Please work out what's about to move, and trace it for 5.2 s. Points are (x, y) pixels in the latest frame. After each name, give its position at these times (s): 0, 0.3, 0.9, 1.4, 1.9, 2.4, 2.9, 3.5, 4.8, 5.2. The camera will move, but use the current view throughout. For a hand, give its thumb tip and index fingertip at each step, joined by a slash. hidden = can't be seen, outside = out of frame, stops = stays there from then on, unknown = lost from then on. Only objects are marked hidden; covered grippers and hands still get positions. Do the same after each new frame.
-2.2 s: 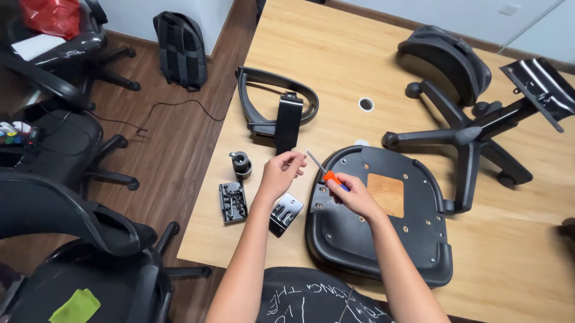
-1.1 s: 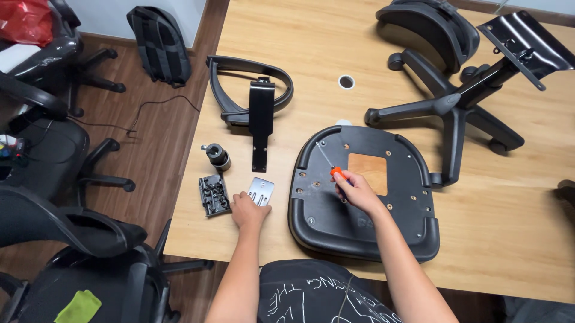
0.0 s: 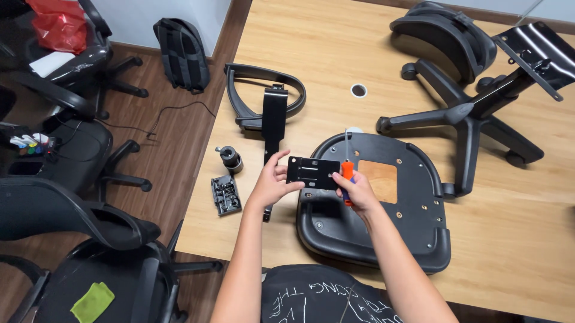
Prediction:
orange and blue screwdriver: (348, 170) (344, 173) (323, 176) (310, 179) (314, 177) (334, 171) (335, 171) (336, 176) (340, 185) (339, 185)
black slotted metal mounting plate: (314, 173) (312, 178) (296, 191) (284, 190) (286, 183) (304, 175) (309, 186) (311, 185) (316, 189) (316, 189)
left hand: (303, 187)/(291, 153) (295, 178)/(292, 165) (263, 194)/(268, 189) (232, 203)/(228, 197) (231, 196)/(229, 191) (238, 189)/(235, 189) (294, 178)/(295, 175) (299, 187)/(299, 184) (303, 187)/(301, 183) (309, 196)/(301, 183)
right hand: (334, 174)/(336, 177) (330, 180)/(334, 182) (312, 185)/(313, 186) (302, 187)/(305, 189) (304, 183)/(308, 186) (323, 175)/(326, 178) (325, 181)/(328, 181) (327, 185)/(329, 184) (328, 193)/(340, 190) (329, 193)/(340, 190)

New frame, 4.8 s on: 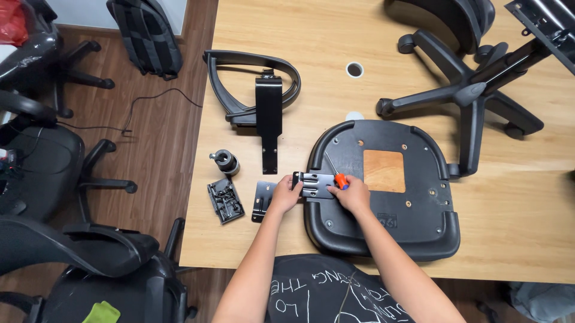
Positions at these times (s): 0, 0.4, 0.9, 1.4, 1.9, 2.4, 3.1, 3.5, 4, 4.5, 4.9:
orange and blue screwdriver: (341, 180) (339, 181) (340, 182) (339, 182) (330, 176) (294, 174) (289, 184) stops
black slotted metal mounting plate: (315, 186) (315, 185) (316, 186) (315, 187) (300, 184) (252, 166) (242, 152) (242, 141) (245, 124) (242, 111) (254, 111)
long black L-shaped bracket: (269, 114) (269, 114) (269, 114) (269, 114) (269, 114) (269, 114) (269, 114) (276, 117) (281, 116) (287, 101) (327, 67)
left hand: (301, 183)/(298, 178) (309, 191)/(298, 177) (309, 191)/(298, 178) (307, 190)/(298, 180) (289, 187)/(284, 180) (250, 179)/(237, 165) (245, 164)/(226, 157) (245, 153)/(226, 146) (246, 136)/(228, 129) (245, 124)/(226, 115) (256, 124)/(237, 114)
right hand: (328, 189)/(341, 183) (329, 188)/(340, 183) (330, 189)/(341, 185) (330, 190)/(340, 184) (324, 179)/(330, 177) (291, 176)/(296, 176) (282, 189)/(300, 183) (285, 131)/(286, 129) (291, 129)/(284, 128) (295, 118)/(293, 117) (326, 94)/(323, 88)

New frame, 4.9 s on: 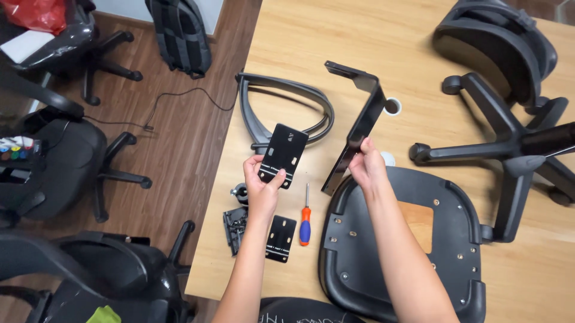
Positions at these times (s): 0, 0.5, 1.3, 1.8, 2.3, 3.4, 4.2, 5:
black slotted metal mounting plate: (283, 156) (294, 156) (295, 150) (294, 153) (259, 152) (260, 164) (331, 187) (343, 186)
black plastic loop armrest: (286, 111) (286, 111) (286, 111) (286, 111) (286, 111) (310, 173) (316, 208) (313, 205)
left hand: (284, 171)/(264, 156) (292, 171)/(275, 156) (294, 163)/(279, 150) (295, 166)/(279, 154) (262, 165)/(243, 157) (237, 177)/(242, 159) (308, 192)/(308, 175) (311, 196)/(309, 178)
right hand: (362, 139)/(359, 133) (362, 137)/(359, 132) (349, 143)/(343, 144) (347, 147)/(345, 148) (304, 142)/(304, 116) (308, 189)/(304, 176) (314, 222)/(316, 195) (314, 226)/(315, 205)

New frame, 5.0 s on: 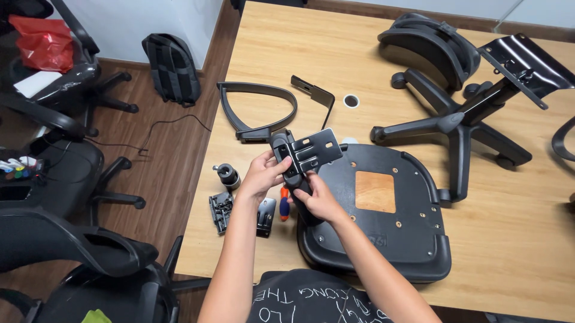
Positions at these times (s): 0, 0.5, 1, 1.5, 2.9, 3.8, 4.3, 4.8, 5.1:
black slotted metal mounting plate: (315, 151) (316, 151) (330, 144) (325, 156) (324, 163) (320, 155) (315, 154) (303, 163) (304, 170)
black plastic loop armrest: (294, 178) (299, 184) (304, 188) (301, 190) (295, 196) (303, 186) (299, 189) (292, 195) (290, 196)
left hand: (288, 159)/(287, 150) (291, 158)/(288, 148) (283, 145)/(297, 148) (299, 155)/(304, 146) (296, 162)/(300, 156) (291, 162)/(295, 154) (245, 182)/(243, 180) (231, 220)/(232, 213) (244, 218)/(237, 216)
right hand: (295, 191)/(294, 174) (324, 150)/(324, 153) (342, 139)/(336, 137) (322, 158)/(329, 129) (297, 171)/(288, 175) (291, 173)/(286, 181) (286, 171)/(282, 186) (276, 181)/(273, 195) (274, 187)/(273, 199)

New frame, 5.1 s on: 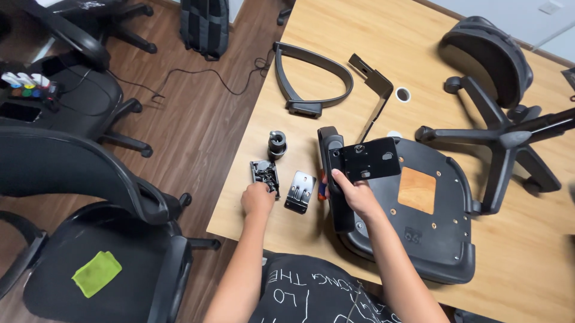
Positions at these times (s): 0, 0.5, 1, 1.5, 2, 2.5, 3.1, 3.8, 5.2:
orange and blue screwdriver: (322, 190) (322, 190) (322, 190) (322, 190) (322, 190) hidden hidden hidden (358, 129)
black slotted metal mounting plate: (369, 160) (372, 168) (383, 168) (389, 162) (397, 158) (404, 156) (409, 155) (412, 155) (430, 154)
black plastic loop armrest: (337, 181) (335, 187) (344, 186) (353, 184) (369, 192) (377, 189) (382, 191) (384, 191) (397, 187)
small screw: hidden hidden hidden (291, 157) (369, 156) (377, 150) (382, 151) (381, 150) (394, 146)
left hand: (275, 192)/(268, 190) (273, 191)/(269, 191) (268, 192)/(266, 192) (291, 161)/(288, 156) (364, 158)/(369, 149) (370, 154)/(378, 145) (378, 156)/(383, 143) (377, 157)/(384, 137) (342, 135)/(336, 124)
right hand: (334, 170)/(327, 181) (336, 176)/(326, 186) (346, 176)/(335, 186) (353, 173)/(344, 184) (363, 173)/(355, 178) (368, 171)/(363, 175) (372, 170)/(366, 172) (376, 170)/(368, 172) (392, 165)/(383, 176)

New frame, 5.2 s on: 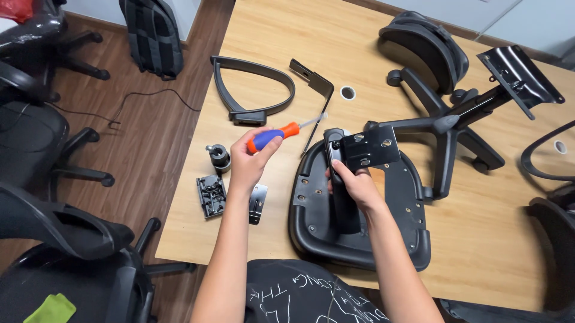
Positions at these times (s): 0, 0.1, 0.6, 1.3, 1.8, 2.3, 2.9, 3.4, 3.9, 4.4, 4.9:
orange and blue screwdriver: (281, 134) (280, 138) (289, 137) (290, 136) (290, 136) (301, 131) (303, 128) (301, 128) (298, 125) (303, 123) (302, 121)
black slotted metal mounting plate: (368, 148) (367, 148) (366, 148) (364, 148) (363, 147) (359, 149) (357, 149) stops
small screw: (335, 144) (335, 144) (334, 145) (331, 145) (330, 145) (325, 149) (323, 151) stops
left hand: (278, 139)/(273, 130) (276, 138)/(270, 127) (287, 134)/(279, 125) (290, 133)/(283, 122) (292, 134)/(284, 121) (295, 137)/(293, 100) (305, 128)/(298, 97) (312, 131)/(297, 101) (312, 131)/(291, 95) (317, 131)/(295, 92) (316, 129)/(298, 91)
right hand: (335, 162)/(329, 174) (334, 162)/(328, 174) (333, 162)/(329, 173) (330, 163)/(326, 177) (329, 163)/(325, 176) (325, 167)/(325, 175) stops

